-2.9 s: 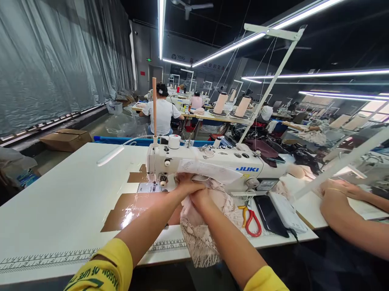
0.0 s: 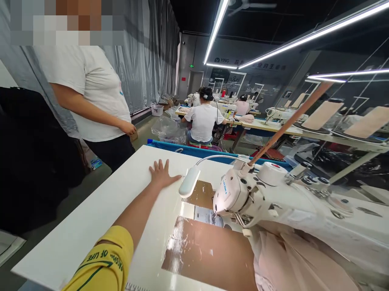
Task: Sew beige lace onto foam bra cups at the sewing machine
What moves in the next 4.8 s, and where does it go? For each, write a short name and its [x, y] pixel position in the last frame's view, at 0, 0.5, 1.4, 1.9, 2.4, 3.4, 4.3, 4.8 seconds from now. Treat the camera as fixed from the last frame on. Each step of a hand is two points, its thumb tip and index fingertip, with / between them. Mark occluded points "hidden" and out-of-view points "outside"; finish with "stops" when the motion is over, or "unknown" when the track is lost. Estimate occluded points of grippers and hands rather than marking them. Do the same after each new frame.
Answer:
dark metal thread snips: hidden hidden outside outside outside hidden [267, 284] [207, 273]
foam bra cup with beige lace: hidden hidden hidden hidden hidden outside [139, 275] outside
stack of foam cups with lace: hidden hidden hidden hidden [285, 272] outside [150, 256] [156, 246]
left hand: [180, 176]/[167, 161] [206, 174]/[205, 167] outside outside [293, 232]/[284, 223] outside [140, 247]/[148, 240] [190, 289]/[194, 256]

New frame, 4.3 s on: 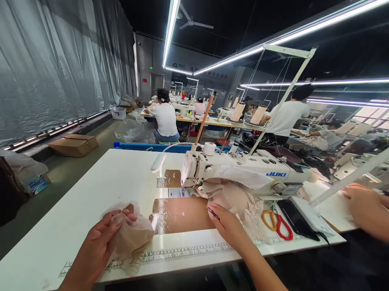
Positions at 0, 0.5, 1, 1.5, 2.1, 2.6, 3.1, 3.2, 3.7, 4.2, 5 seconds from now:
dark metal thread snips: [214, 214] [176, 217] [191, 220] [203, 222] [219, 228] stops
foam bra cup with beige lace: [126, 234] [153, 237] [159, 241] [164, 251] [189, 248] [235, 263] [172, 266] [174, 290] [192, 265] [193, 269] [188, 262]
stack of foam cups with lace: [134, 230] [137, 219] [144, 218] [152, 206] [152, 206] [124, 208] [94, 210] stops
left hand: [125, 215]/[130, 213] [165, 224]/[167, 211] [170, 232]/[175, 222] [172, 236]/[176, 243] [182, 225]/[188, 211] unknown
right hand: [210, 213]/[204, 209] [180, 218]/[170, 218] [171, 220]/[167, 225] [208, 224]/[201, 219] [194, 270]/[188, 263] [248, 272]/[221, 261] outside outside [194, 246]/[191, 249] [195, 249]/[192, 240] [196, 234]/[194, 248]

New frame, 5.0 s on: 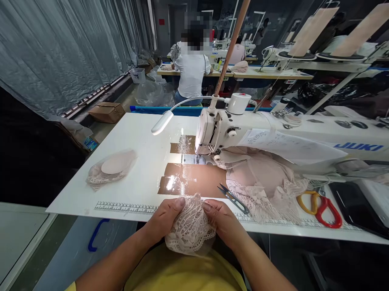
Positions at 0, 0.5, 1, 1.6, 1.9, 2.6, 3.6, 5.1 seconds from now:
foam bra cup with beige lace: [191, 226] [189, 209] [181, 219] [186, 219] [185, 223] [187, 214] [176, 163] [183, 161]
left hand: [185, 199]/[186, 216] [196, 223]/[197, 199] [180, 228]/[180, 190] [187, 215]/[185, 212] [187, 211]/[185, 219] [189, 212]/[187, 203] [194, 171]/[193, 176] [196, 163]/[201, 163]
right hand: [203, 204]/[199, 215] [201, 203]/[197, 209] [186, 221]/[194, 221] [191, 207]/[196, 217] [192, 212]/[193, 216] [192, 196]/[197, 205] [208, 170]/[202, 174] [207, 172]/[199, 165]

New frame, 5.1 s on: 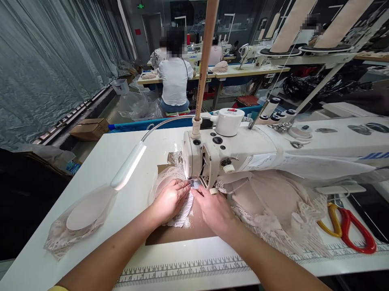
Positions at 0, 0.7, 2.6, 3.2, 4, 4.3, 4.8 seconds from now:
foam bra cup with beige lace: [172, 194] [173, 189] hidden [271, 202] stops
foam bra cup with beige lace: [82, 220] [82, 220] [98, 212] [171, 282] [177, 285] outside outside
left hand: [189, 193]/[195, 189] [185, 190]/[193, 183] [134, 239]/[131, 209] outside/[181, 269] outside/[164, 251] outside/[177, 259] outside/[162, 264]

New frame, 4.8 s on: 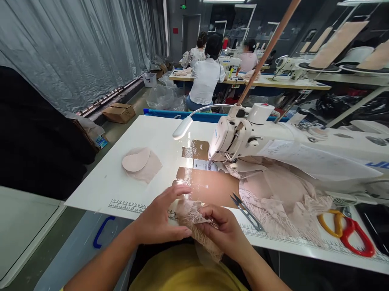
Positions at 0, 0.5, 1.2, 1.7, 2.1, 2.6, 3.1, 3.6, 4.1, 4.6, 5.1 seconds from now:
foam bra cup with beige lace: [197, 225] [199, 219] [199, 209] [169, 170] [191, 170] [192, 170] [192, 166] [192, 164] [196, 196] [196, 193] [198, 193]
left hand: [186, 231]/[189, 201] [197, 216]/[199, 210] [201, 192]/[194, 201] [167, 151]/[164, 158] [202, 180]/[204, 183] [209, 174]/[210, 176] [207, 171]/[212, 169] [202, 170]/[208, 164] [198, 174]/[205, 170] [203, 169]/[191, 165] [204, 182]/[209, 181]
right hand: [199, 222]/[200, 222] [201, 201]/[204, 209] [205, 191]/[212, 201] [223, 180]/[221, 186] [220, 179]/[211, 179] [217, 183]/[208, 178] [219, 181]/[208, 172] [220, 181]/[208, 173] [218, 183]/[207, 183] [219, 184]/[210, 185] [222, 184]/[213, 185]

